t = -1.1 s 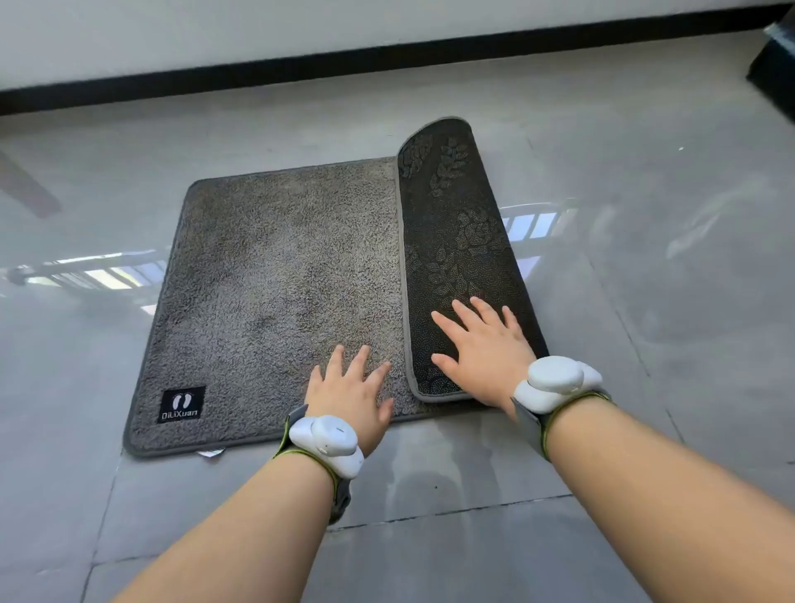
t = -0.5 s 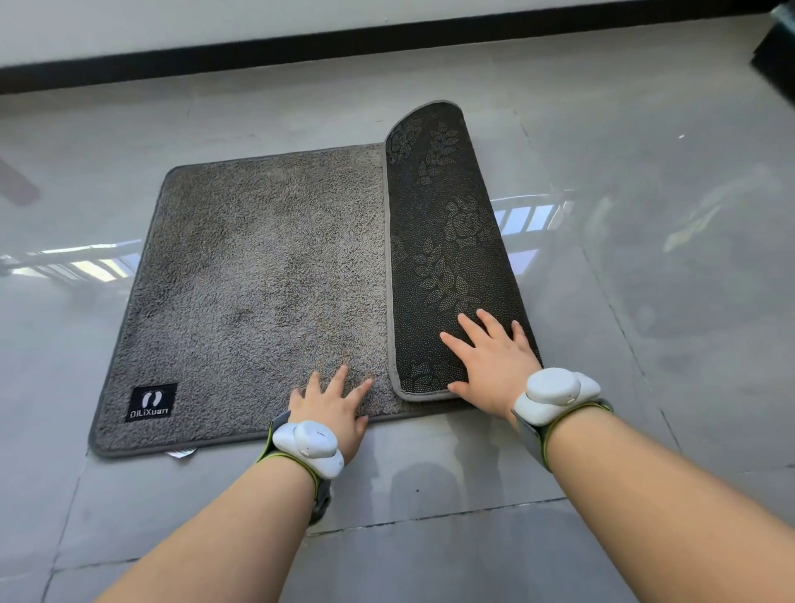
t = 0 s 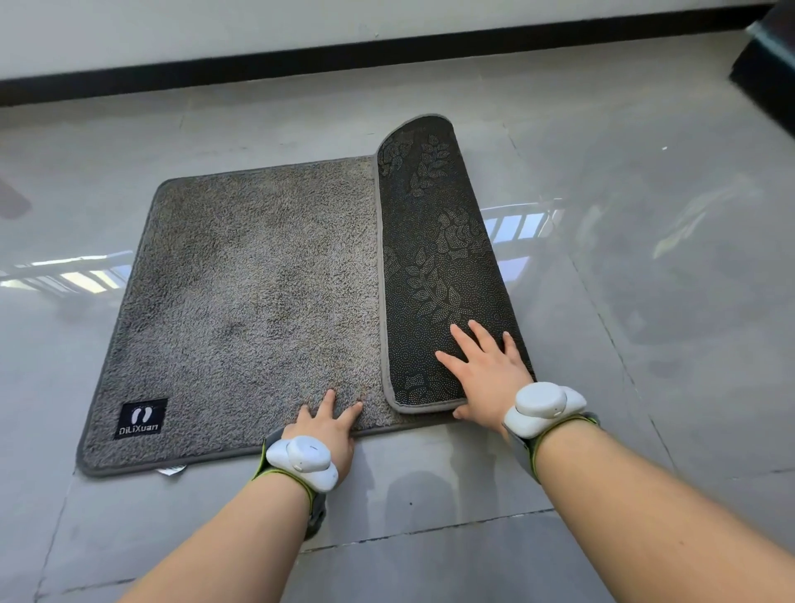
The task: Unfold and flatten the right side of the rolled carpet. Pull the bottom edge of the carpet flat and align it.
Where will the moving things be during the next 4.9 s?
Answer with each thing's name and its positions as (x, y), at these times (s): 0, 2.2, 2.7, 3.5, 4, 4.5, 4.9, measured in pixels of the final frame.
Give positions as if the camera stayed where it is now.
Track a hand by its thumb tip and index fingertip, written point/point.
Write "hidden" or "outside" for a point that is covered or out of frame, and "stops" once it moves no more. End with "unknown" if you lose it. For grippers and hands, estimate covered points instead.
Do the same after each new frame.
gray carpet mat: (354, 292) (364, 285) (347, 272) (351, 262) (360, 229) (366, 192) (357, 174)
left hand: (349, 434)/(361, 401) (301, 430)/(305, 434) (305, 412)/(320, 407) (298, 402)/(306, 399) (295, 351)/(311, 349) (310, 305)/(320, 303) (313, 271)/(319, 271)
right hand: (450, 410)/(436, 345) (517, 389)/(503, 385) (493, 369)/(483, 362) (473, 382)/(468, 371) (461, 340)/(459, 332) (443, 298)/(441, 294) (436, 273)/(435, 272)

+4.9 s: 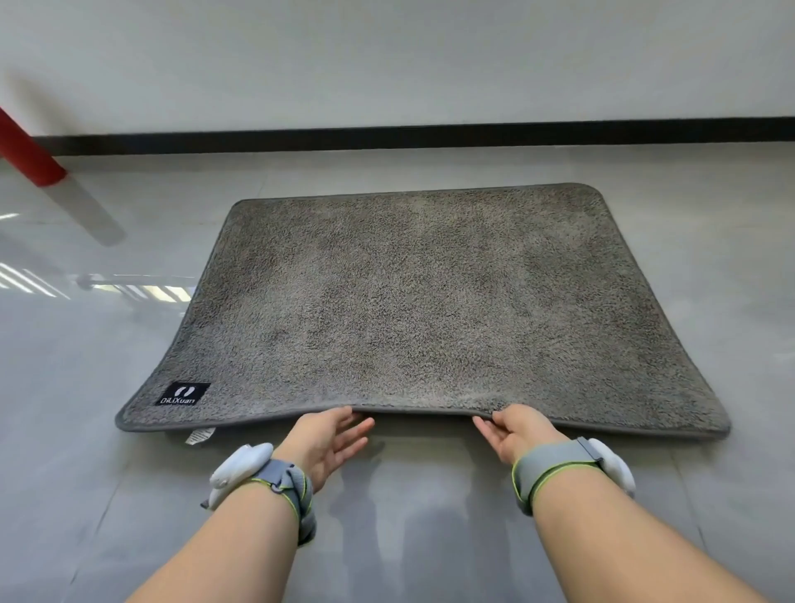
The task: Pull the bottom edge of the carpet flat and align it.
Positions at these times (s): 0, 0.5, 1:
gray carpet mat: (419, 296) (400, 263) (383, 229)
left hand: (351, 409)/(359, 402) (344, 368)/(348, 366) (331, 309)/(338, 310)
right hand: (491, 424)/(490, 412) (472, 384)/(466, 370) (454, 331)/(453, 323)

